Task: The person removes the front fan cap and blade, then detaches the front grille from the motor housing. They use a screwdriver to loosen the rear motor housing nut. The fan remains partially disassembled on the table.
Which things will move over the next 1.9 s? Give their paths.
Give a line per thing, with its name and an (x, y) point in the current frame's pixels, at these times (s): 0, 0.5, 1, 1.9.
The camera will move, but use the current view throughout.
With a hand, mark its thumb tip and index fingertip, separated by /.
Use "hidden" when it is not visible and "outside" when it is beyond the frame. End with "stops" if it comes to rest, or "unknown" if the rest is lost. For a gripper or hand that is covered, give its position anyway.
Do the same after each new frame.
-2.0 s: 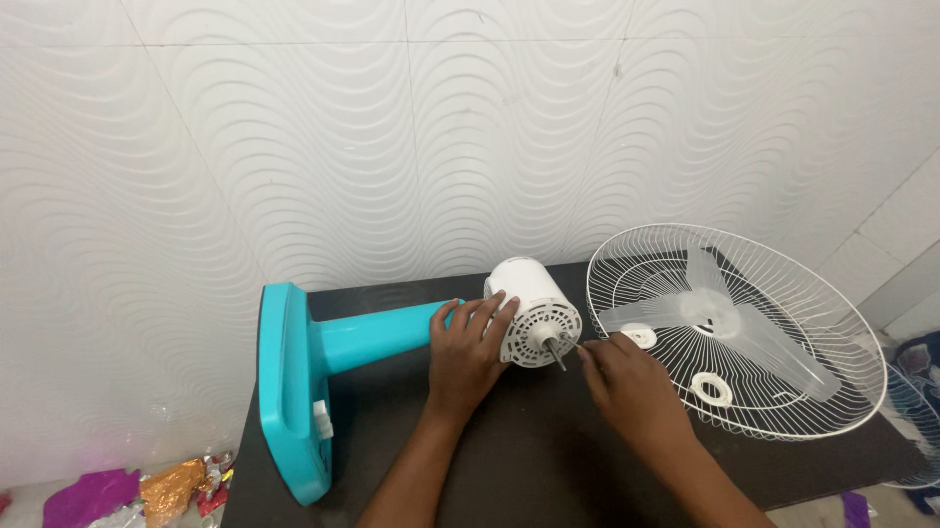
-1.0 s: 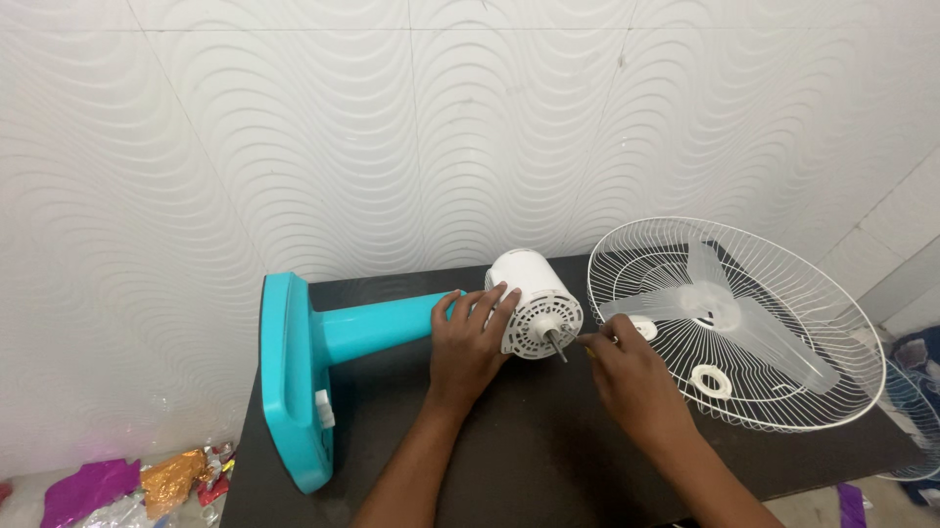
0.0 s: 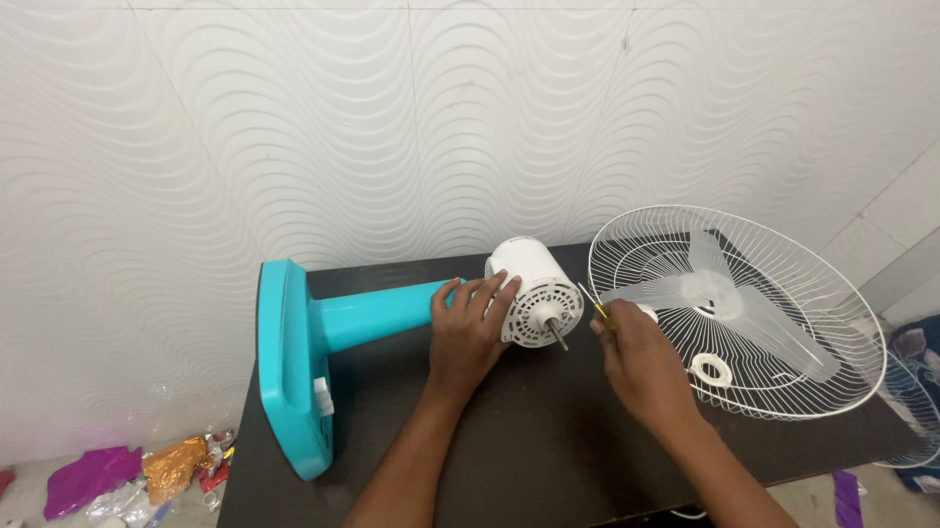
yellow-handled screwdriver: (596, 307) (571, 318) (564, 326) (592, 355)
right hand: (592, 326)/(603, 325) (564, 322)/(576, 315) (562, 330)/(578, 317) (576, 364)/(578, 354)

